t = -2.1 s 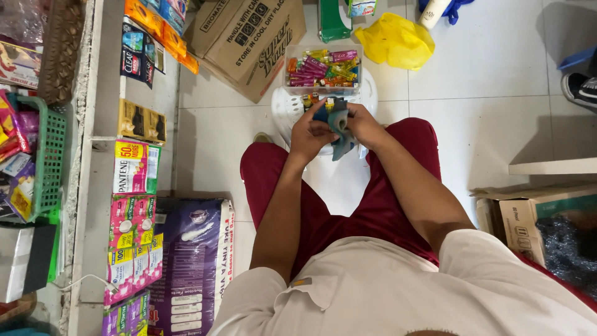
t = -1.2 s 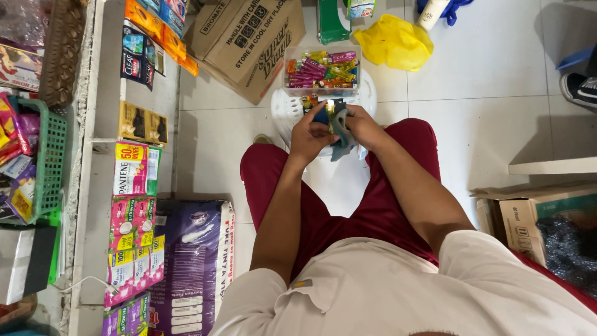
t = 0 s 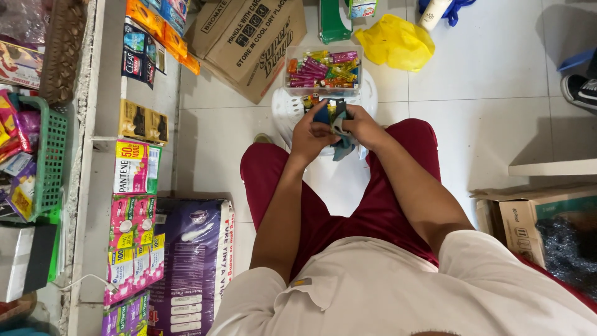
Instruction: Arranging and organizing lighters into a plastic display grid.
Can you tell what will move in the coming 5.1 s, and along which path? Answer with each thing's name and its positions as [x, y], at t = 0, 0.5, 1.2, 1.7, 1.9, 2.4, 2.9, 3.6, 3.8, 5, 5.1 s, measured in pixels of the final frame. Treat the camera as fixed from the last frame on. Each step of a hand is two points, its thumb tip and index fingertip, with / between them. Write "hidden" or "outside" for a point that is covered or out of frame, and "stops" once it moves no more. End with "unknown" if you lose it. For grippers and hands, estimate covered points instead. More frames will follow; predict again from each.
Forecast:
yellow lighter: [331, 110] [330, 111] [328, 106] [331, 106] [330, 107] [328, 107] [331, 108] [334, 118] [331, 117] [328, 116] [337, 134]

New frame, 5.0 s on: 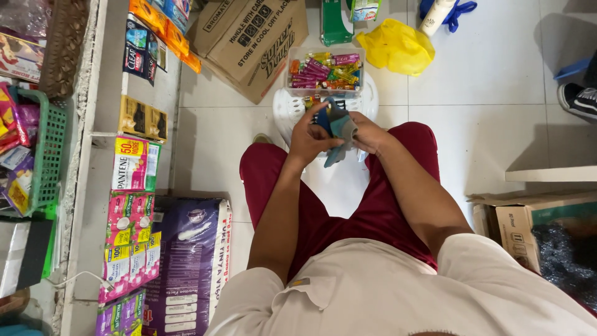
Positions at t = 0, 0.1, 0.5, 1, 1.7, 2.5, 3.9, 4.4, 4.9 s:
blue and gray cloth: [341, 131] [343, 129] [345, 128] [348, 123] [351, 123] [347, 127] [335, 129] [333, 125] [328, 132]
yellow lighter: [330, 118] [339, 135] [338, 131] [343, 132] [341, 127] [338, 127] hidden [314, 115] [312, 111]
left hand: [340, 143]/[326, 102] [343, 147]/[331, 106] [343, 146]/[329, 105] [348, 146]/[334, 108] [346, 147]/[335, 108] [342, 146]/[332, 107] [334, 134]/[323, 109] [314, 113]/[304, 113] [316, 113]/[307, 111]
right hand: [336, 125]/[329, 124] [339, 124]/[331, 123] [343, 120]/[335, 119] [344, 109]/[336, 112] [345, 110]/[339, 119] [344, 124]/[340, 124] [337, 135]/[331, 123] [335, 123]/[338, 135] [330, 134]/[341, 140]

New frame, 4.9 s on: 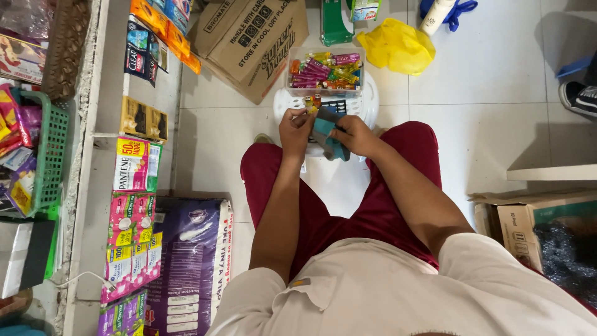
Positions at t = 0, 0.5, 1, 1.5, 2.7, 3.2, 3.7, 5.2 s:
blue and gray cloth: [327, 132] [329, 135] [331, 133] [334, 131] [336, 128] [338, 126] [337, 126] [343, 122]
yellow lighter: [311, 111] [319, 113] [317, 114] [316, 138] [317, 135] [324, 136] [329, 140] [333, 131]
left hand: [315, 113]/[305, 111] [323, 120]/[316, 110] [320, 121]/[321, 112] [318, 120]/[322, 114] [318, 123]/[320, 116] [321, 124]/[319, 115] [319, 123]/[319, 118] [333, 130]/[327, 121]
right hand: [329, 134]/[340, 139] [329, 144]/[337, 141] [332, 131]/[332, 135] [340, 122]/[332, 124] [335, 127]/[329, 120] [336, 123]/[332, 114] [335, 126]/[332, 114] [338, 119]/[337, 110]

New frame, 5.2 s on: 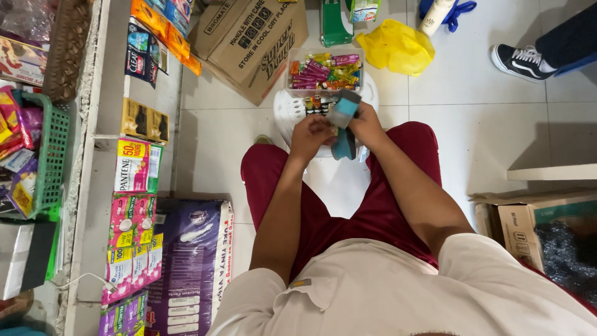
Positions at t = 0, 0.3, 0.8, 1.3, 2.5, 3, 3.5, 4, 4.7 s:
blue and gray cloth: [343, 121] [343, 122] [338, 123] [337, 125] [342, 143] [323, 124] [321, 120] [311, 130] [316, 124]
yellow lighter: [333, 131] [332, 125] [331, 126] [326, 128] [306, 120] [315, 118] [311, 111] stops
left hand: [333, 130]/[327, 121] [331, 128]/[326, 119] [335, 134]/[323, 111] [339, 136]/[323, 102] [312, 128]/[303, 116] [310, 125]/[308, 122] [308, 137]/[300, 118] [313, 139]/[307, 121] [315, 139]/[308, 119]
right hand: [338, 119]/[337, 110] [339, 119]/[336, 111] [338, 116]/[334, 112] [338, 119]/[332, 114] [319, 127]/[327, 128] [308, 122]/[314, 111] [315, 115]/[314, 105] [313, 112]/[312, 103] [321, 104]/[322, 102]

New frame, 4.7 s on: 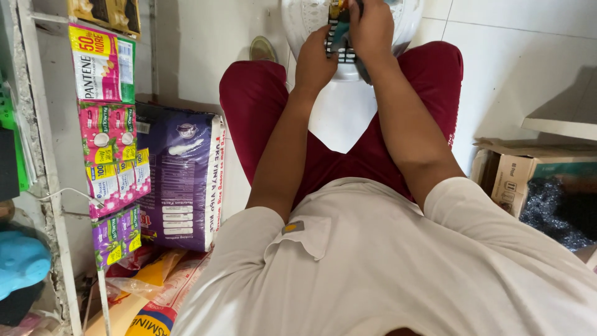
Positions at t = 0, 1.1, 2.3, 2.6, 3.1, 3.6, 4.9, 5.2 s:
blue and gray cloth: [341, 34] [348, 25] [347, 26] [345, 23] [345, 26] outside [373, 45] [378, 46]
left hand: [334, 55]/[329, 26] [334, 58]/[332, 29] [335, 62]/[331, 35] [336, 61]/[333, 35] [339, 63]/[334, 34] [339, 61]/[335, 34] [340, 34]/[352, 27] [353, 35]/[352, 18]
right hand: [354, 3]/outside [359, 9]/outside [356, 13]/outside [350, 11]/outside [349, 7]/outside outside [368, 22]/[364, 13] [371, 22]/[375, 12]

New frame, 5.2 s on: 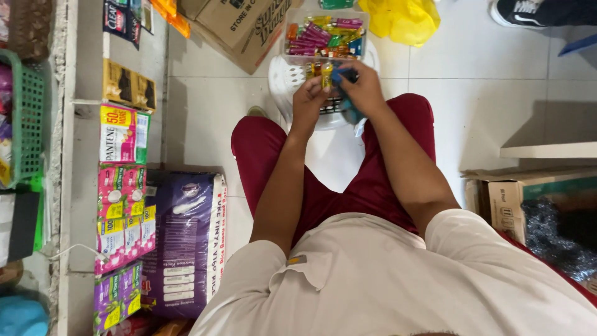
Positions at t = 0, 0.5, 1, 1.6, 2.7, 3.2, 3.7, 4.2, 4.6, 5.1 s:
blue and gray cloth: [348, 95] [348, 98] [354, 102] [351, 103] [355, 90] [372, 64] [365, 77] [357, 92] [362, 86] [360, 86]
yellow lighter: [326, 77] [334, 87] [341, 86] [341, 75] [345, 75] [351, 72] [357, 70] [351, 68] [354, 86] [348, 55]
left hand: [327, 89]/[324, 77] [335, 92]/[335, 79] [341, 103]/[336, 83] [336, 102]/[329, 73] [346, 95]/[341, 51] [368, 87]/[369, 64] [364, 82]/[345, 44] [358, 95]/[348, 57] [364, 92]/[355, 47] [358, 87]/[339, 41]
right hand: [339, 78]/[341, 70] [342, 77]/[347, 73] [345, 77]/[345, 81] [338, 98]/[341, 84] [345, 74]/[348, 76] [356, 33]/[355, 42] unknown

